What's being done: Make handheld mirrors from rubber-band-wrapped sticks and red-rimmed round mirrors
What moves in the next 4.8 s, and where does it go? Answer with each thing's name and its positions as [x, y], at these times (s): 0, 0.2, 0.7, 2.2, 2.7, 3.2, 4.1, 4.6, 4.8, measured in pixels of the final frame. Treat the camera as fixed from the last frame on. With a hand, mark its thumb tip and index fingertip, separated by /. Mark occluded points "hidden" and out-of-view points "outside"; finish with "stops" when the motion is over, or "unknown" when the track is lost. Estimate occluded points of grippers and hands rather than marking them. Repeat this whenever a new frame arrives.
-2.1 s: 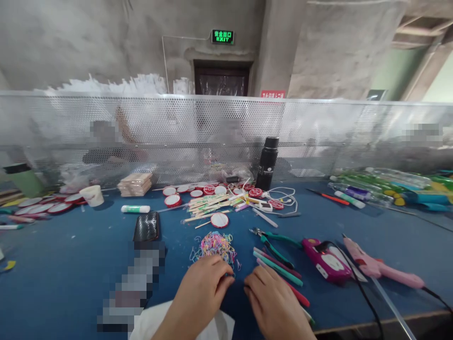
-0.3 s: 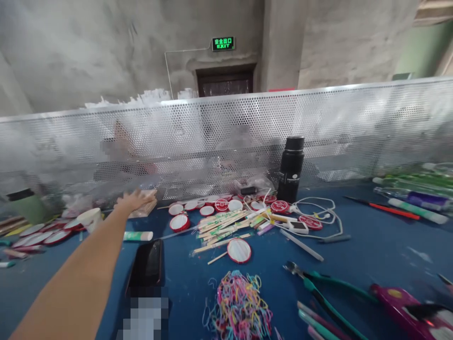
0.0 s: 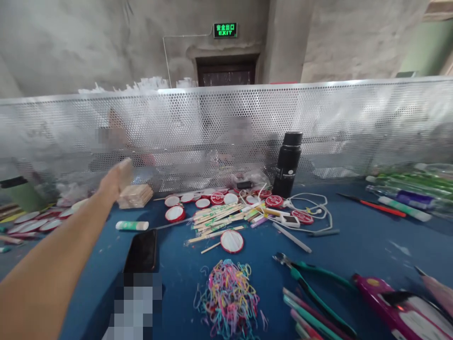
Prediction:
bundle of wooden craft sticks: hidden [142, 172] [257, 279] [255, 244] [256, 245] [254, 242] [249, 247] [251, 245] [251, 252]
clear plastic wrapper: hidden [142, 170] [257, 270] [254, 241] [255, 242] [251, 238] [250, 238] [251, 235] [250, 241]

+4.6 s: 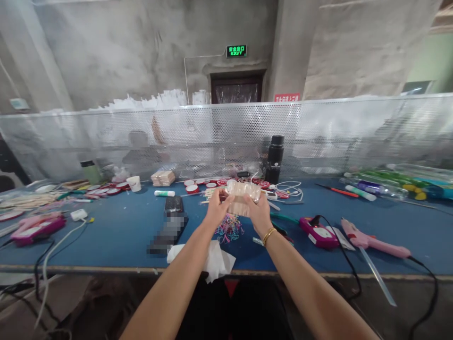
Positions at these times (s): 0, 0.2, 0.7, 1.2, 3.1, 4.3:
bundle of wooden craft sticks: [239, 199] [239, 202] [234, 199] [238, 195] [248, 190] [243, 190]
left hand: [235, 196]/[228, 195] [243, 203]/[237, 195] [225, 188]/[230, 192] [229, 197]/[232, 197] [236, 200]/[233, 192] [225, 194]/[223, 196]

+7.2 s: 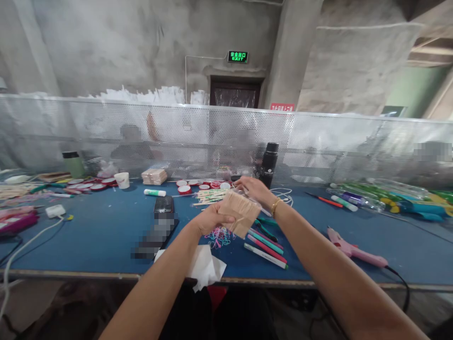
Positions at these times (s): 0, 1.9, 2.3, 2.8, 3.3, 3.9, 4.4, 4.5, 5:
bundle of wooden craft sticks: [239, 213] [232, 207] [226, 205] [229, 206] [248, 206] [237, 198] [229, 198] [224, 193] [208, 182]
clear plastic wrapper: [239, 213] [232, 207] [226, 205] [226, 206] [216, 202] [219, 215] [219, 221] [217, 221] [209, 213]
brown paper band: hidden hidden hidden hidden [248, 206] [237, 198] [229, 198] [224, 193] [208, 182]
left hand: [236, 221]/[238, 211] [222, 191]/[224, 199] [210, 191]/[212, 197] [213, 190]/[216, 197] [202, 185]/[198, 193] [231, 201]/[222, 193] [219, 189]/[220, 199] [215, 187]/[217, 198] [197, 182]/[204, 187]

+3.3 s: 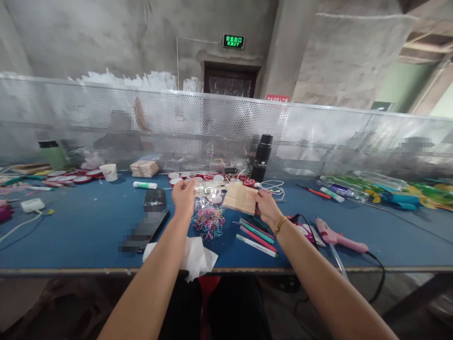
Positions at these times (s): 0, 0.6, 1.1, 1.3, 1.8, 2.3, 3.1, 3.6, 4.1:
bundle of wooden craft sticks: [241, 198] [230, 191] [222, 190] [217, 186] [199, 175] [192, 173] [210, 178] [202, 176] [210, 185]
clear plastic wrapper: [208, 195] [212, 208] [211, 214] [209, 214] [201, 206] [244, 166] hidden hidden hidden
brown paper band: [241, 198] [230, 191] [222, 190] [216, 186] [199, 175] [192, 173] [207, 178] [199, 176] [209, 185]
left hand: [194, 177]/[189, 186] [223, 193]/[214, 186] [212, 182]/[212, 192] [207, 180]/[209, 191] [188, 175]/[196, 180] [178, 176]/[185, 176] [194, 178]/[208, 174] [187, 179]/[199, 177] [199, 179]/[204, 181]
right hand: [247, 189]/[252, 194] [241, 189]/[243, 191] unknown

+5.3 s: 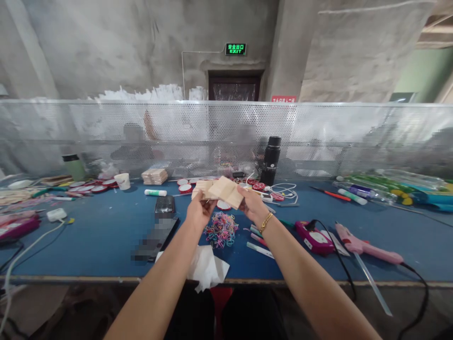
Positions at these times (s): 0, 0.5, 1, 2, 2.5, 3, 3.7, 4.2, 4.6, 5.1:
bundle of wooden craft sticks: [228, 192] [239, 186] [239, 187] [236, 187] [233, 188] [229, 191] [219, 187] [215, 189] [217, 191] [218, 196]
bundle of wooden craft sticks: [205, 189] [216, 198] [209, 195] [196, 187] [166, 176] [150, 172] stops
brown paper band: [228, 192] [239, 186] [239, 187] [236, 187] [233, 187] [229, 190] [219, 187] [217, 189] [217, 193] [218, 195]
right hand: [234, 185]/[236, 191] [248, 184]/[248, 189] [250, 185]/[250, 189] [249, 189]/[247, 188] [246, 190]/[245, 188] [242, 191]/[241, 191] [232, 189]/[233, 188] [218, 200]/[215, 200] [220, 203]/[222, 207] [224, 201]/[223, 204]

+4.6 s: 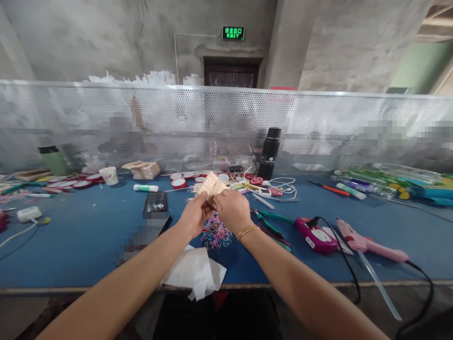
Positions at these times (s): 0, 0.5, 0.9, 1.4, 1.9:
bundle of wooden craft sticks: [212, 187] [213, 193] [211, 198] [210, 199] [203, 197]
left hand: [209, 193]/[212, 194] [218, 195]/[217, 195] [221, 199]/[219, 196] [216, 196]/[218, 199] [208, 194]/[214, 193]

